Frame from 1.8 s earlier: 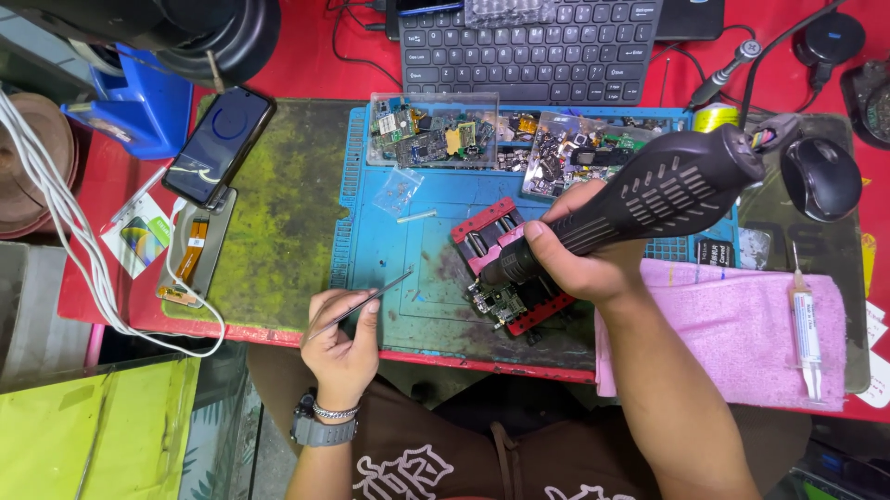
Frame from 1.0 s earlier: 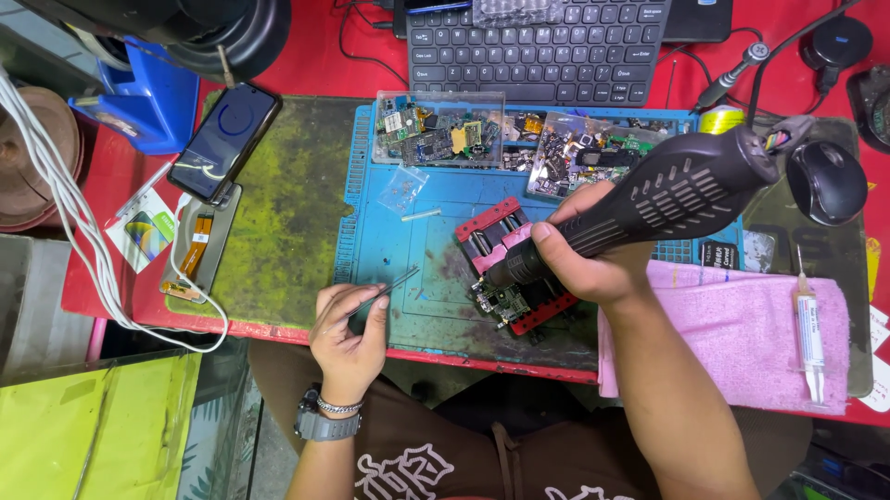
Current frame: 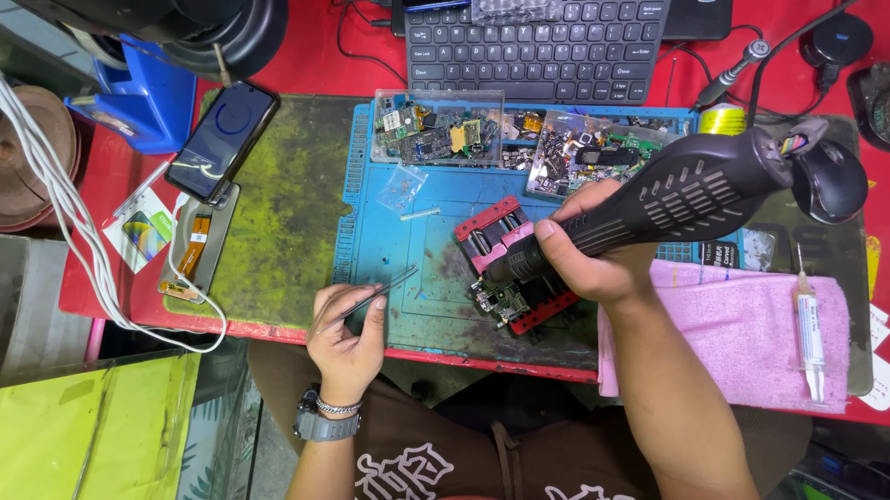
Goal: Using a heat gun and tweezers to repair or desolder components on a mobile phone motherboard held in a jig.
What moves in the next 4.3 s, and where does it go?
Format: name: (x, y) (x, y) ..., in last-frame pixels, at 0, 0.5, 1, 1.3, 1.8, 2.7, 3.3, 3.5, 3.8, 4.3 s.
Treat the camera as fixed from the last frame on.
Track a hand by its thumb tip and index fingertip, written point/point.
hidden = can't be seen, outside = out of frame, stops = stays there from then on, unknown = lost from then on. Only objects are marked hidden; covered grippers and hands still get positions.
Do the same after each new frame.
black heat gun: (645, 210) (648, 209) (640, 211) (631, 222) (631, 229) stops
metal tweezers: (366, 301) (357, 317) (420, 325) (419, 324) stops
left hand: (382, 293)/(375, 291) (387, 311)/(377, 302) (440, 319)/(434, 313) (441, 318)/(434, 311) stops
right hand: (546, 220)/(564, 219) (545, 223)/(566, 220) (535, 232)/(559, 226) (528, 236)/(548, 233) stops

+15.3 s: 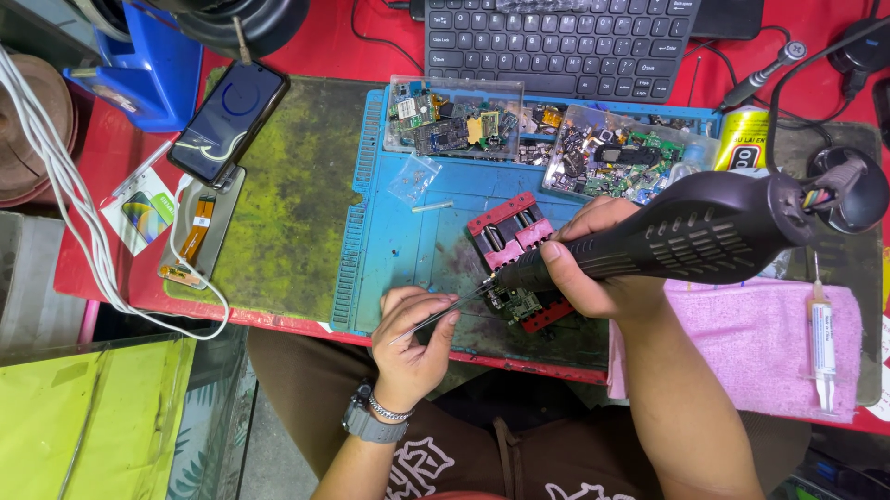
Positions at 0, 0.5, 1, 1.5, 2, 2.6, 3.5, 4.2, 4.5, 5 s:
black heat gun: (656, 243) (657, 243) (658, 243) (653, 244) (655, 240) (677, 231) (676, 229) (701, 227) (701, 223) (672, 217)
metal tweezers: (435, 317) (435, 316) (436, 315) (437, 313) (436, 314) (411, 322) (370, 320) (364, 326) (411, 347) (425, 333)
left hand: (458, 308)/(451, 304) (458, 308)/(451, 304) (457, 308)/(450, 304) (457, 306)/(451, 303) (456, 307)/(451, 303) (424, 316)/(421, 310) (385, 316)/(377, 311) (381, 325)/(372, 316) (429, 348)/(424, 337) (441, 333)/(434, 325)
right hand: (549, 245)/(567, 238) (549, 245)/(568, 238) (549, 244)/(568, 239) (546, 245)/(567, 240) (550, 243)/(569, 238) (562, 235)/(579, 229) (561, 231)/(582, 229) (585, 223)/(607, 220) (593, 220)/(617, 219) (570, 230)/(594, 226)

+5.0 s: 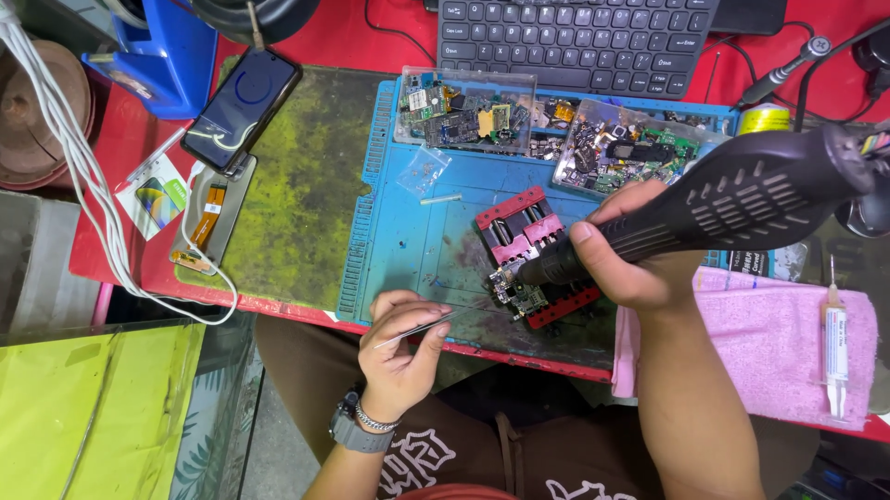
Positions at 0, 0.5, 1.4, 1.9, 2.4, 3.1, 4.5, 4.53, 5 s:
black heat gun: (684, 214) (669, 219) (680, 209) (668, 210) (660, 216) (659, 220) (652, 238) stops
metal tweezers: (430, 324) (451, 330) stops
left hand: (446, 325)/(439, 317) (461, 333)/(453, 324) (462, 328)/(454, 320) stops
right hand: (580, 225)/(604, 222) (561, 240)/(583, 236) (578, 232)/(600, 230) (572, 231)/(591, 229) (561, 243)/(577, 238) (561, 248)/(576, 244) (549, 258)/(567, 251) stops

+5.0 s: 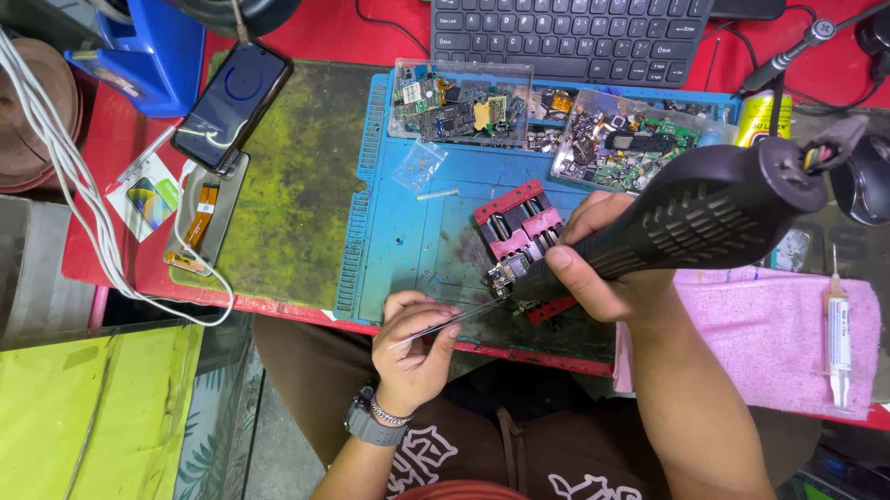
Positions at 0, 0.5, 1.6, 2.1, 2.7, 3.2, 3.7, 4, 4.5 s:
black heat gun: (656, 228) (653, 226) (641, 232) (639, 232) (637, 233) (645, 230) (651, 226) (645, 227) (645, 222)

